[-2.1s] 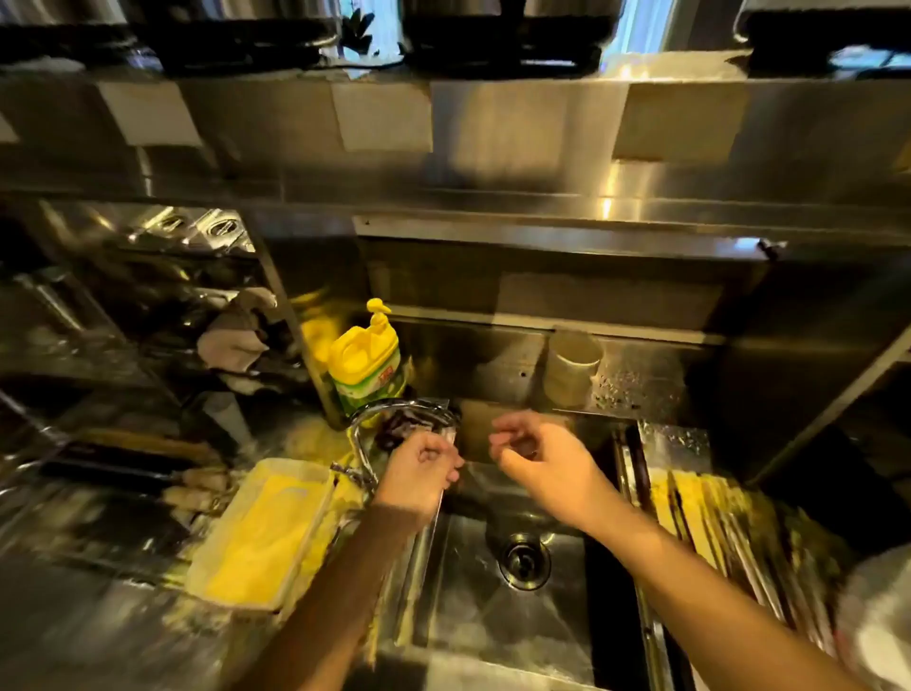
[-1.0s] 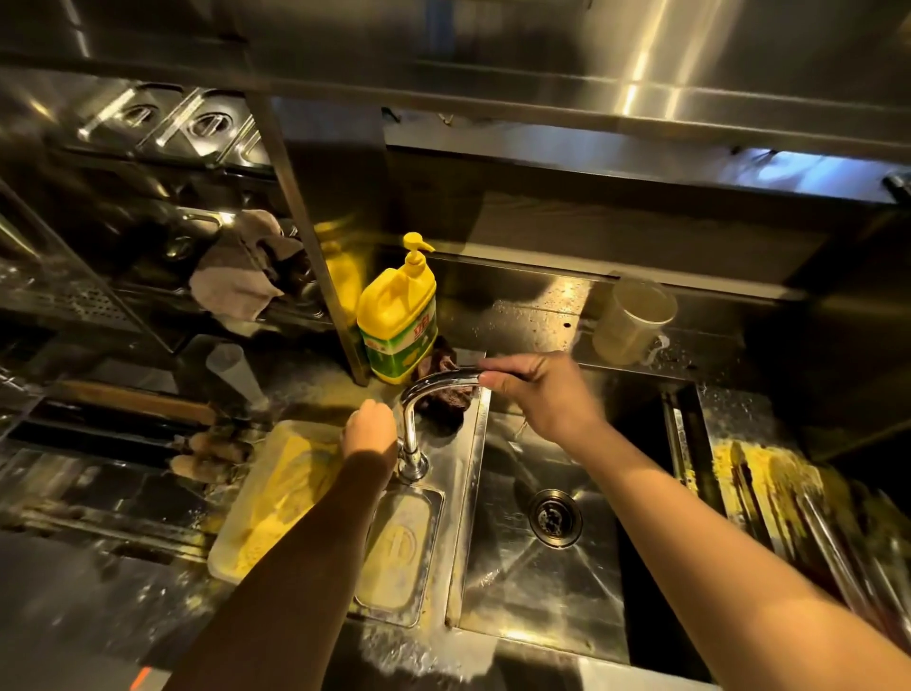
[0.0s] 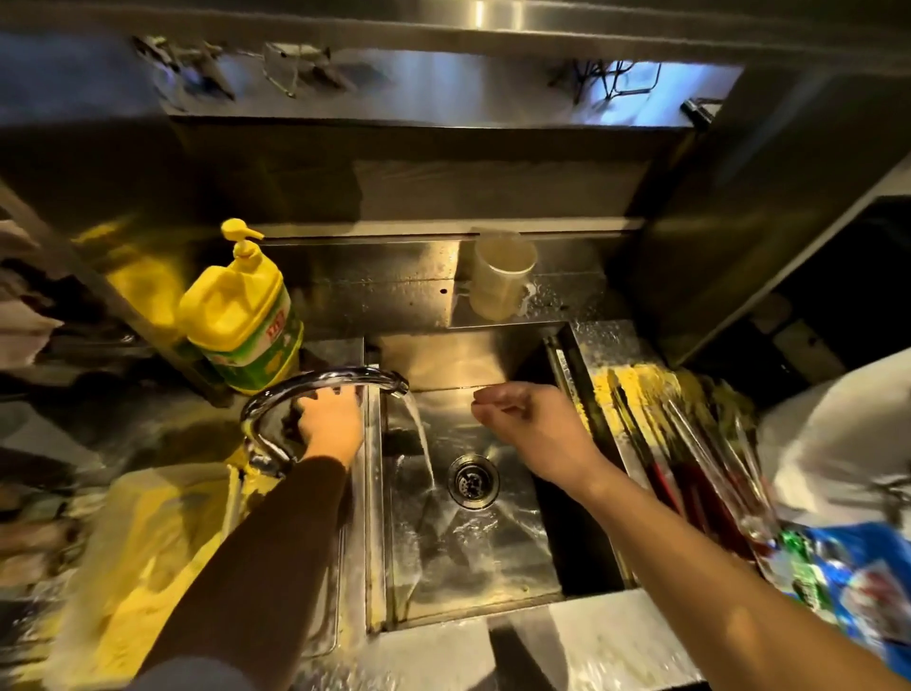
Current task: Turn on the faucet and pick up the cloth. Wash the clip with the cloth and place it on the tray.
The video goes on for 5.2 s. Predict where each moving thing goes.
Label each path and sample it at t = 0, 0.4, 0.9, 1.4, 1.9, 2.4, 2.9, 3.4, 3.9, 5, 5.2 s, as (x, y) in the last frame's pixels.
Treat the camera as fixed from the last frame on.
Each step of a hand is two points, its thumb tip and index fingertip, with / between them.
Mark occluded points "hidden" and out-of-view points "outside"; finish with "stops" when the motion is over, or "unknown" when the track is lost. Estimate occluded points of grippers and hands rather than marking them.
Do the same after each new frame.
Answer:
dark brown cloth: (310, 409) (401, 481) (561, 466) (656, 479) (642, 459) (635, 457) (649, 496) (667, 487) (506, 526) (434, 448) (451, 445)
clear plastic tongs: (719, 477) (719, 477) (719, 477) (719, 477) (719, 477) (719, 477) (734, 451) (739, 431) (616, 432) (500, 475) (514, 480)
left hand: (343, 412)/(340, 398) (397, 473)/(395, 477) (536, 484)/(510, 456) (650, 454)/(644, 466) (633, 431)/(606, 423) (663, 508)/(615, 435) (659, 477)/(632, 442) (644, 419)/(663, 437) (498, 502)/(487, 490) (440, 405)/(408, 411) (452, 393)/(449, 410)
right hand: (475, 408)/(474, 397) (482, 484)/(478, 467) (594, 472)/(579, 455) (687, 492)/(684, 457) (680, 446)/(662, 437) (655, 427)/(632, 423) (730, 497)/(745, 475) (762, 445)/(765, 441) (659, 478)/(651, 473) (521, 499)/(503, 537) (526, 495)/(518, 540)

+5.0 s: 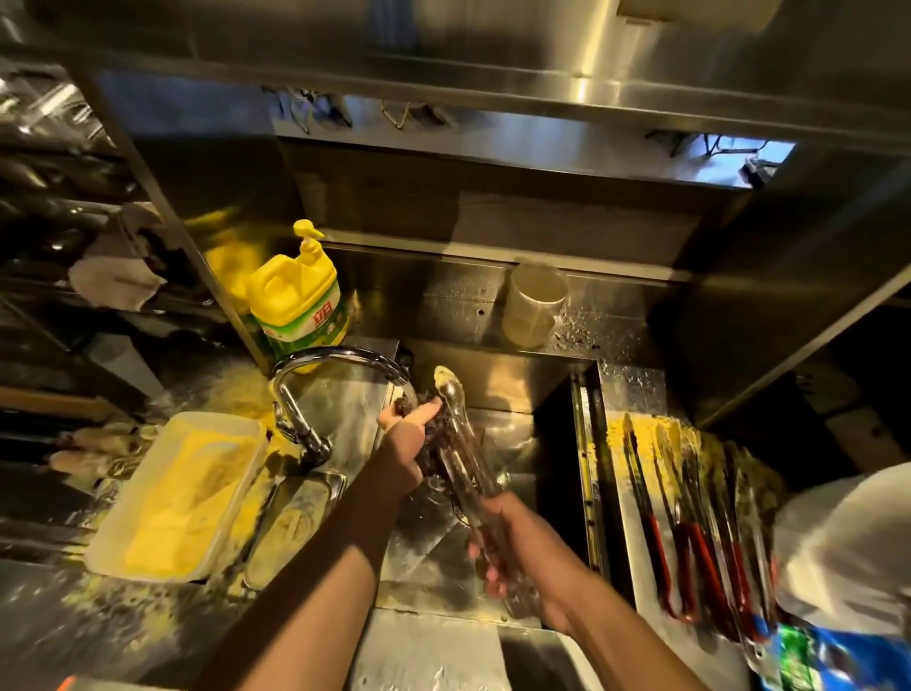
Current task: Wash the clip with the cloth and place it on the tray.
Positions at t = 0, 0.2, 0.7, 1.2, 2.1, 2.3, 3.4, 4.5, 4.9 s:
dark brown cloth: (430, 445) (447, 446) (428, 435) (450, 442) (433, 440) (426, 441) (429, 435) (660, 568) outside
clear plastic tongs: (477, 477) (488, 483) (475, 468) (486, 465) (510, 465) (487, 471) (490, 465) (843, 573) outside
left hand: (442, 406)/(416, 408) (456, 398)/(454, 416) (444, 408)/(443, 416) (454, 408)/(451, 420) (416, 412)/(437, 412) (427, 417)/(441, 420) (429, 401)/(412, 411) (692, 541)/(695, 532) outside
right hand: (484, 499)/(463, 531) (490, 496)/(473, 535) (483, 481)/(467, 512) (497, 482)/(490, 523) (509, 515)/(503, 499) (490, 521)/(482, 500) (507, 527)/(501, 524) outside/(836, 632) outside

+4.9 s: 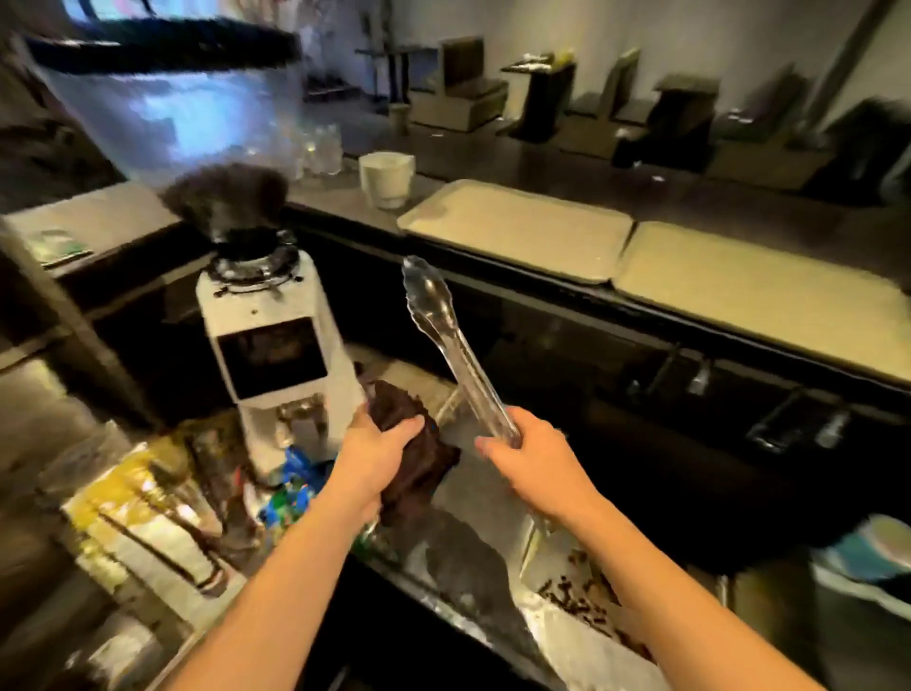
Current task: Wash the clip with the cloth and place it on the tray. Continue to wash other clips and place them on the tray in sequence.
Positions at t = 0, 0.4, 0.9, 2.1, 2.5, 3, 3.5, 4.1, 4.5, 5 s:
dark brown cloth: (413, 456) (609, 403) (606, 373) (74, 582) (135, 547) (98, 553) outside outside outside outside
clear plastic tongs: (458, 353) (724, 312) (695, 268) hidden hidden hidden hidden hidden hidden hidden
clear plastic tongs: (211, 479) (211, 479) (211, 479) (211, 479) (230, 455) (185, 467) outside outside outside outside
left hand: (421, 417)/(407, 408) (624, 369)/(614, 361) (625, 340)/(608, 336) (67, 544)/(65, 538) (128, 515)/(120, 515) (84, 523)/(92, 527) outside outside outside outside
right hand: (476, 441)/(479, 435) (715, 336)/(687, 345) (663, 276)/(697, 288) (180, 505)/(196, 497) (227, 478)/(232, 479) (194, 455)/(208, 453) outside outside outside outside

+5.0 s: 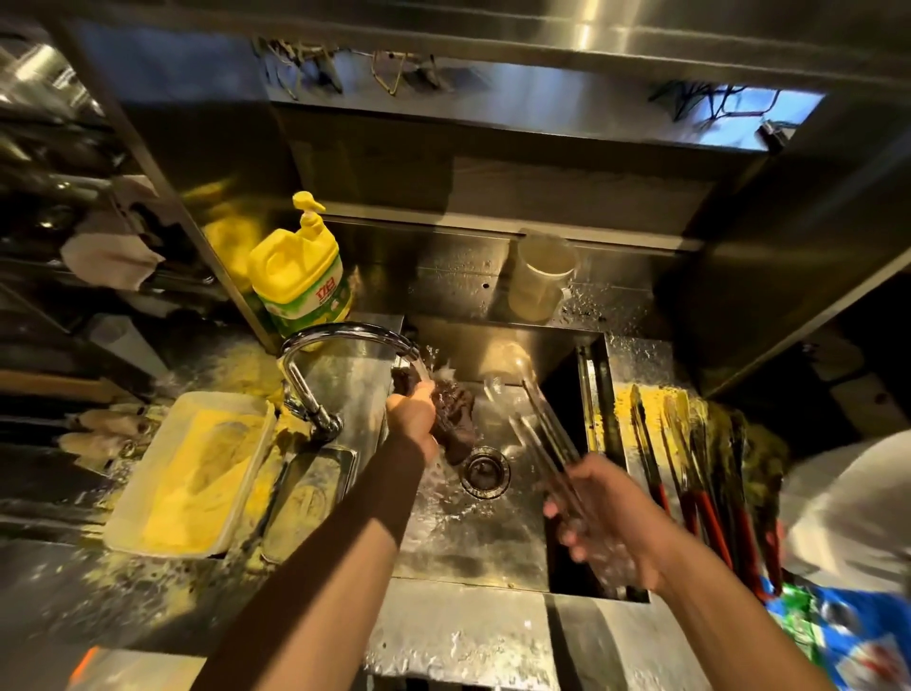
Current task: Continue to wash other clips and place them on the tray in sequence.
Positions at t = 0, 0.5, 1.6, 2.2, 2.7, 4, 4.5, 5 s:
dark brown cloth: (448, 410) (455, 419) (427, 400) (519, 474) outside outside outside (907, 689)
clear plastic tongs: (548, 456) (520, 444) (523, 454) (614, 445) outside hidden hidden hidden
left hand: (433, 386)/(421, 395) (433, 383)/(461, 390) (422, 367)/(412, 373) (531, 442)/(525, 439) outside unknown
right hand: (563, 471)/(538, 488) (522, 499)/(507, 463) (543, 525)/(533, 506) (618, 533)/(645, 476) outside unknown

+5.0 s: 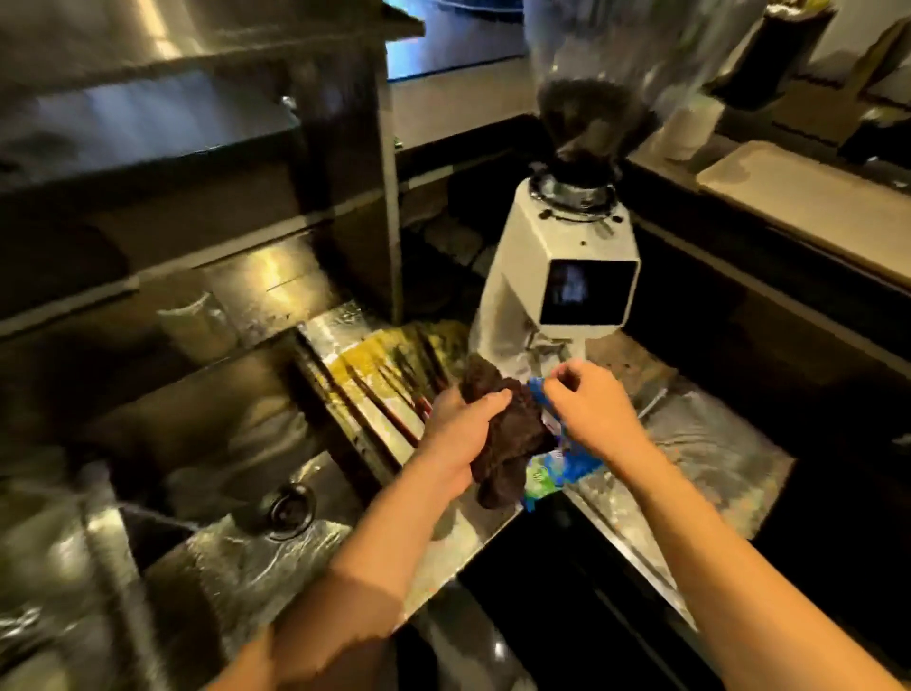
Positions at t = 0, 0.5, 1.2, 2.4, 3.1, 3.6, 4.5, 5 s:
dark brown cloth: (505, 432) (373, 464) (388, 448) (114, 524) (136, 520) (162, 514) (138, 527) (160, 536)
red-handled metal tongs: (436, 373) (447, 383) (452, 372) (147, 504) (204, 487) (228, 461) (193, 502) (218, 516)
left hand: (510, 403)/(511, 396) (366, 435)/(364, 429) (377, 414)/(370, 416) (94, 487)/(101, 491) (111, 500)/(113, 515) (114, 492)/(137, 487) (129, 491)/(131, 488) (153, 510)/(157, 507)
right hand: (544, 388)/(550, 400) (441, 406)/(461, 399) (470, 383)/(471, 382) (146, 547)/(152, 558) (204, 493)/(221, 521) (185, 499)/(217, 480) (197, 548)/(195, 534) (207, 555)/(213, 552)

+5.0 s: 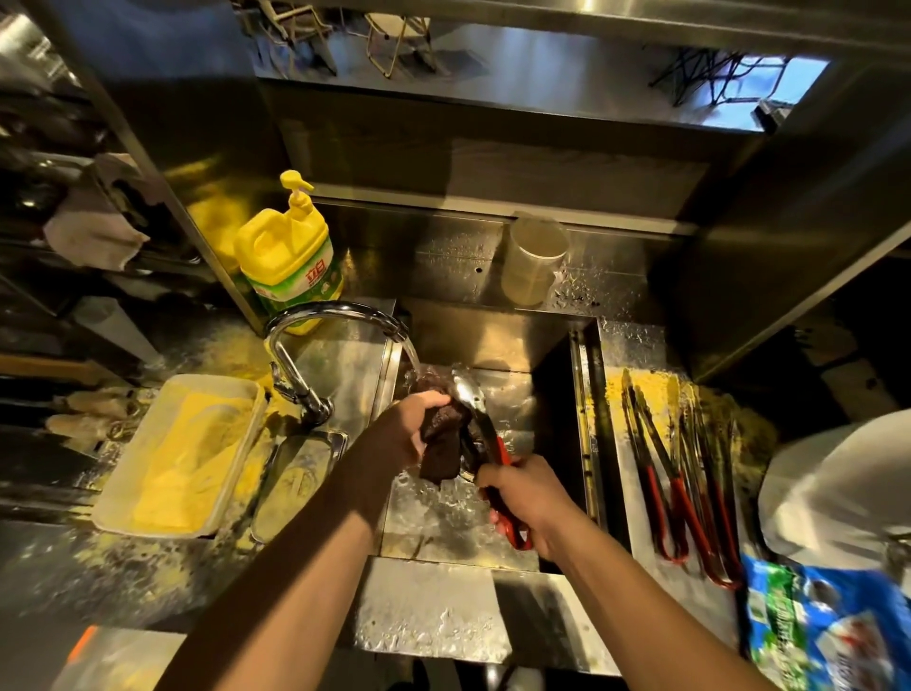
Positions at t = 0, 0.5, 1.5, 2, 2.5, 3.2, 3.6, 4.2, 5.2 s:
dark brown cloth: (440, 430) (426, 398) (427, 432) (465, 436) (676, 519) outside outside outside (659, 560)
red-handled metal tongs: (488, 453) (472, 447) (526, 426) (553, 427) (829, 561) hidden hidden hidden hidden
left hand: (444, 406)/(452, 409) (429, 375)/(425, 386) (446, 418)/(430, 419) (479, 420)/(470, 420) (707, 517)/(697, 500) outside unknown
right hand: (479, 486)/(482, 486) (465, 475)/(466, 470) (515, 457)/(519, 459) (565, 459)/(590, 440) (822, 626)/(841, 628) unknown

